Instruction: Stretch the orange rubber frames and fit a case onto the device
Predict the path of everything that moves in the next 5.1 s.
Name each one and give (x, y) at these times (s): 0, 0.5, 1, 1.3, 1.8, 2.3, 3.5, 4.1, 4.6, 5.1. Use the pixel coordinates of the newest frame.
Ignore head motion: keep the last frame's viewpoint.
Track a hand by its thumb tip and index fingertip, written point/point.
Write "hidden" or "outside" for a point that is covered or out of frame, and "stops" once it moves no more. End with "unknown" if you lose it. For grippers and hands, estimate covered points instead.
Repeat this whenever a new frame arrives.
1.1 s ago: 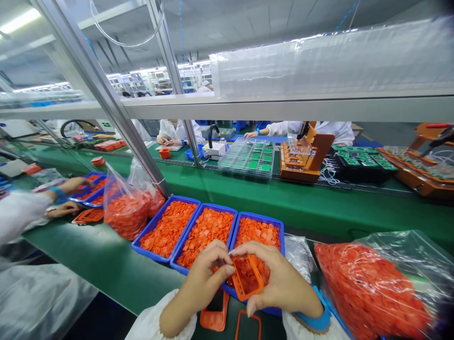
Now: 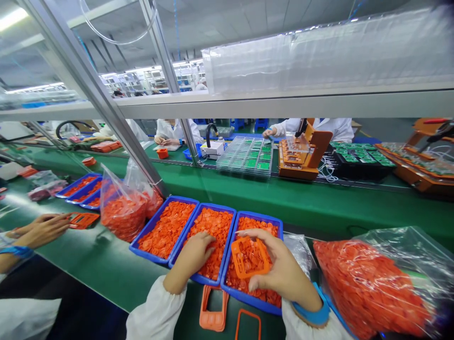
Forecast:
orange plastic case frame: (250, 257) (252, 253) (252, 253) (253, 253) (248, 254) (238, 256) (259, 243) (264, 241) (254, 252) (248, 263)
right hand: (248, 296)/(240, 234) (250, 284)/(244, 229) (249, 285)/(243, 230) (249, 283)/(244, 229) (242, 287)/(240, 231) (230, 294)/(233, 244) (252, 268)/(258, 232) (262, 268)/(264, 226) (256, 284)/(245, 225) (253, 308)/(231, 241)

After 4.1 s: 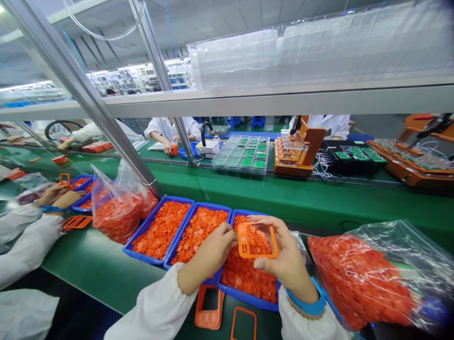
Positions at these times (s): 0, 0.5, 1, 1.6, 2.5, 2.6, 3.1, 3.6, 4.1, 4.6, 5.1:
orange plastic case frame: (257, 240) (240, 255) (230, 267) (226, 269) (229, 279) (230, 284) hidden outside outside (203, 336) (209, 334)
left hand: (231, 237)/(238, 242) (241, 268)/(242, 277) (238, 276)/(235, 287) (234, 278)/(231, 283) (236, 302)/(237, 275) (231, 297)/(231, 281) (228, 319)/(231, 315) (195, 339)/(198, 325) (208, 333)/(212, 315) (212, 328)/(217, 307) outside
right hand: (254, 267)/(257, 224) (248, 282)/(238, 224) (244, 307)/(225, 241) (239, 307)/(221, 242) (264, 289)/(233, 238) (270, 296)/(235, 240) outside/(226, 258) (245, 303)/(227, 254) (246, 306)/(231, 270) (246, 290)/(233, 263) (264, 280)/(249, 258)

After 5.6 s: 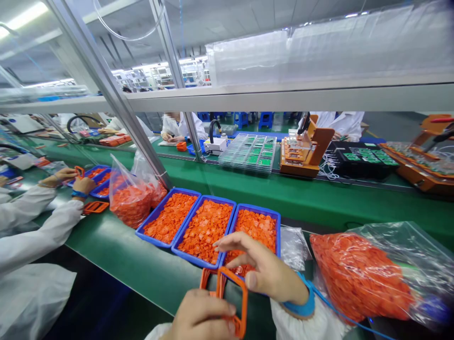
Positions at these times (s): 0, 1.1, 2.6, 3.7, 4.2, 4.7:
orange plastic case frame: (232, 301) (256, 254) (247, 259) (251, 251) (251, 249) (251, 246)
left hand: (228, 323)/(236, 321) (176, 218)/(175, 217) (234, 248)/(234, 242) (207, 240)/(211, 235) (211, 238)/(215, 239) (212, 234)/(213, 234)
right hand: (247, 289)/(220, 249) (252, 250)/(244, 232) (235, 302)/(241, 251) (235, 282)/(242, 241) (235, 276)/(243, 238) (237, 271)/(244, 235)

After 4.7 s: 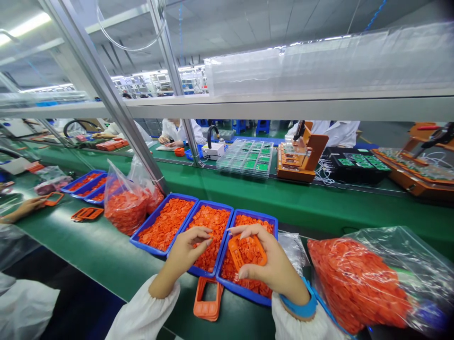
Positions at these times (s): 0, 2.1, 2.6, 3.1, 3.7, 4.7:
orange plastic case frame: (248, 253) (258, 242) (262, 241) (256, 244) (255, 252) (248, 254)
right hand: (233, 280)/(241, 241) (249, 272)/(257, 236) (261, 271)/(269, 231) (252, 283)/(261, 237) (245, 298)/(259, 249) (257, 279)/(240, 233)

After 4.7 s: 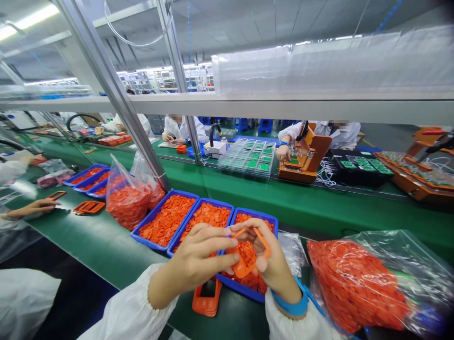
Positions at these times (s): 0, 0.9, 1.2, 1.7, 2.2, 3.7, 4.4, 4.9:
orange plastic case frame: (249, 252) (207, 292) (207, 292) hidden hidden hidden hidden hidden
stack of orange case frames: (207, 298) (207, 298) (207, 298) (209, 293) (209, 291) (225, 233) (255, 185) (248, 184)
left hand: (229, 261)/(238, 258) (204, 311)/(211, 310) (204, 314)/(212, 309) (208, 314)/(225, 296) (205, 312)/(215, 310) (217, 249)/(222, 252) (257, 197)/(258, 192) (248, 192)/(250, 186)
right hand: (258, 277)/(242, 231) (257, 235)/(235, 225) (258, 235)/(235, 226) (260, 235)/(236, 227) (260, 233)/(237, 226) (335, 216)/(297, 215) (322, 207)/(305, 211) (318, 205)/(302, 210)

